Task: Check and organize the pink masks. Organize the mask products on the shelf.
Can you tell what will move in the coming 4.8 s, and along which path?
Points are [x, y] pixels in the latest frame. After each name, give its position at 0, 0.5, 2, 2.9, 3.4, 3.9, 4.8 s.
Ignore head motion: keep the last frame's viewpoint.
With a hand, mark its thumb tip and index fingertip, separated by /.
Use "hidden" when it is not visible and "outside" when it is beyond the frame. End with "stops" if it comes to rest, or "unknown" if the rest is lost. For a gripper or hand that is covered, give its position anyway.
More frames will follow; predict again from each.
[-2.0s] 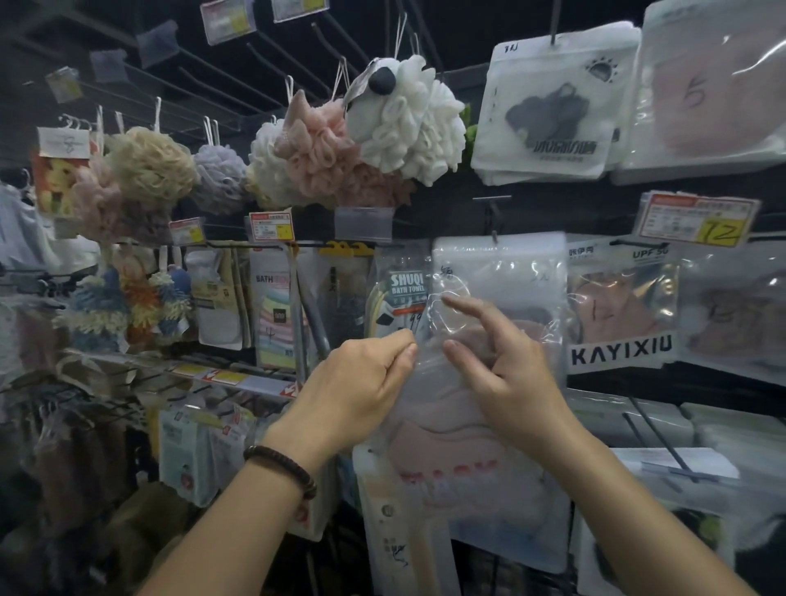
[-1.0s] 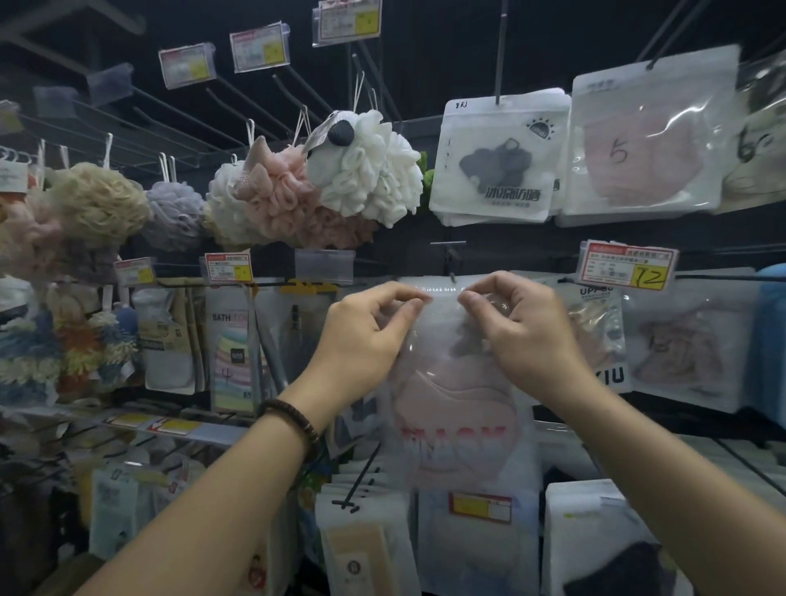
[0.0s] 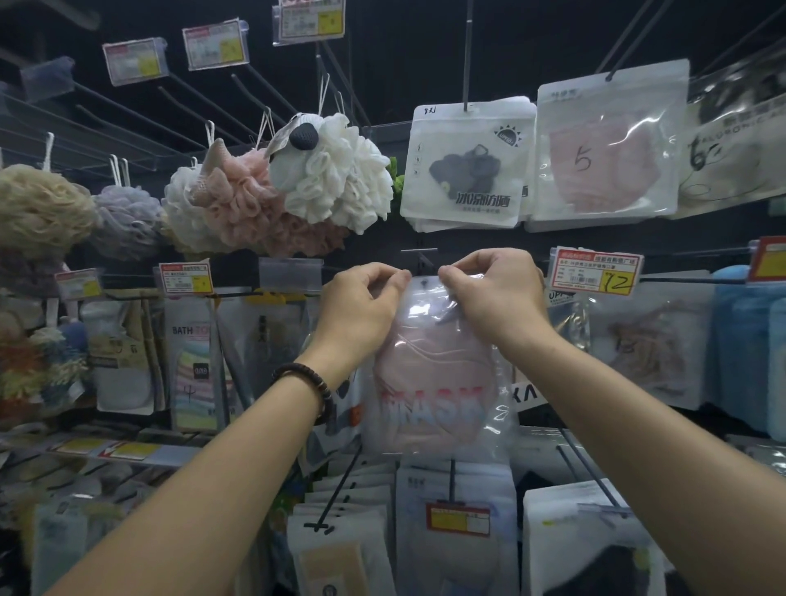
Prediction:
clear pack of pink masks labeled MASK: [435, 372] [434, 372] [432, 361] [427, 352] stops
white packs of black masks with yellow-green sticker: [592, 553] [592, 553] [592, 553] [592, 553] [592, 553] [592, 553] [578, 530]
left hand: [402, 271]/[407, 281] [407, 280]/[406, 288] [428, 427]/[417, 347] [430, 410]/[422, 338] [478, 503]/[479, 472] outside/[564, 587] [567, 593]/[565, 502]
right hand: [443, 267]/[445, 281] [444, 280]/[453, 282] [462, 416]/[462, 345] [453, 401]/[457, 332] [595, 464]/[595, 423] outside/[639, 593] [620, 593]/[601, 509]

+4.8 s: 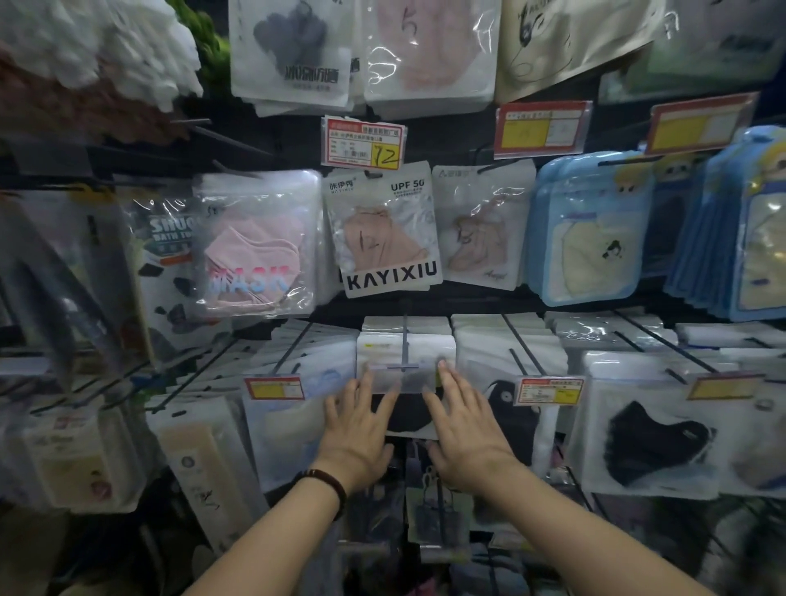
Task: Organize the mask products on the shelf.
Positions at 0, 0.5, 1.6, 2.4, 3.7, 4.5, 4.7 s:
white packs of black masks with blue arc: [651, 436] [651, 436] [651, 436] [659, 424] [621, 400] [619, 412] [619, 412]
left hand: [391, 438]/[396, 372] [392, 429]/[395, 371] [576, 520]/[594, 462] [675, 505]/[649, 426] [639, 459]/[619, 388] outside/[764, 424] outside
right hand: [427, 432]/[425, 374] [428, 425]/[425, 369] [639, 521]/[633, 459] [701, 501]/[696, 425] [655, 450]/[653, 389] outside outside

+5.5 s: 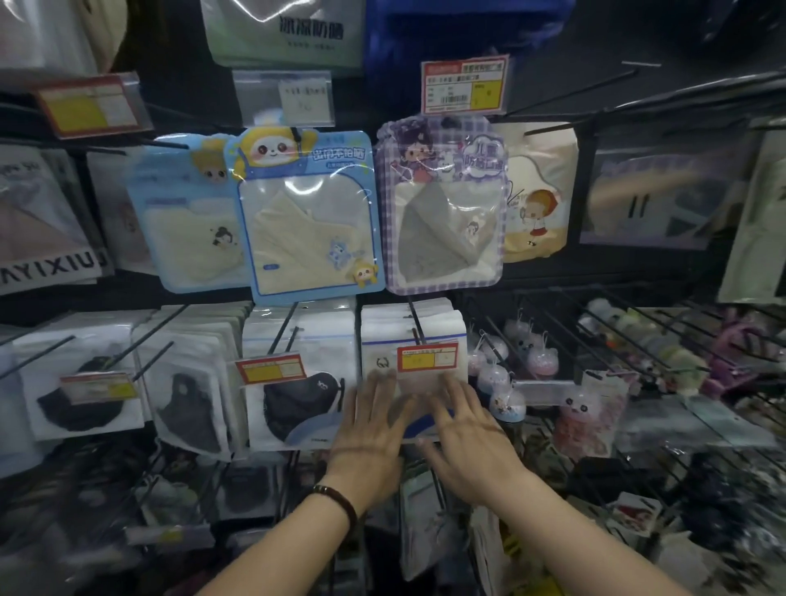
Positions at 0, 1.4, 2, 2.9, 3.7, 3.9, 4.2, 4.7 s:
purple checkered children's mask packs: [443, 206] [443, 206] [433, 198] [427, 194] stops
blue children's mask packs with yellow-hooded panda: [309, 215] [309, 215] [309, 215] [309, 215] [306, 208] [309, 204] [310, 198] [303, 195]
left hand: [394, 457]/[407, 387] [409, 332]/[404, 286] [414, 275]/[425, 209] [419, 257]/[429, 199] [281, 311]/[293, 238] [288, 302]/[300, 228] [303, 274]/[310, 204] [298, 270]/[301, 203]
right hand: [418, 432]/[424, 387] [483, 303]/[480, 265] [467, 265]/[458, 207] [452, 249]/[444, 195] [367, 292]/[359, 218] [364, 283]/[361, 216] [346, 260]/[341, 195] [339, 255]/[339, 199]

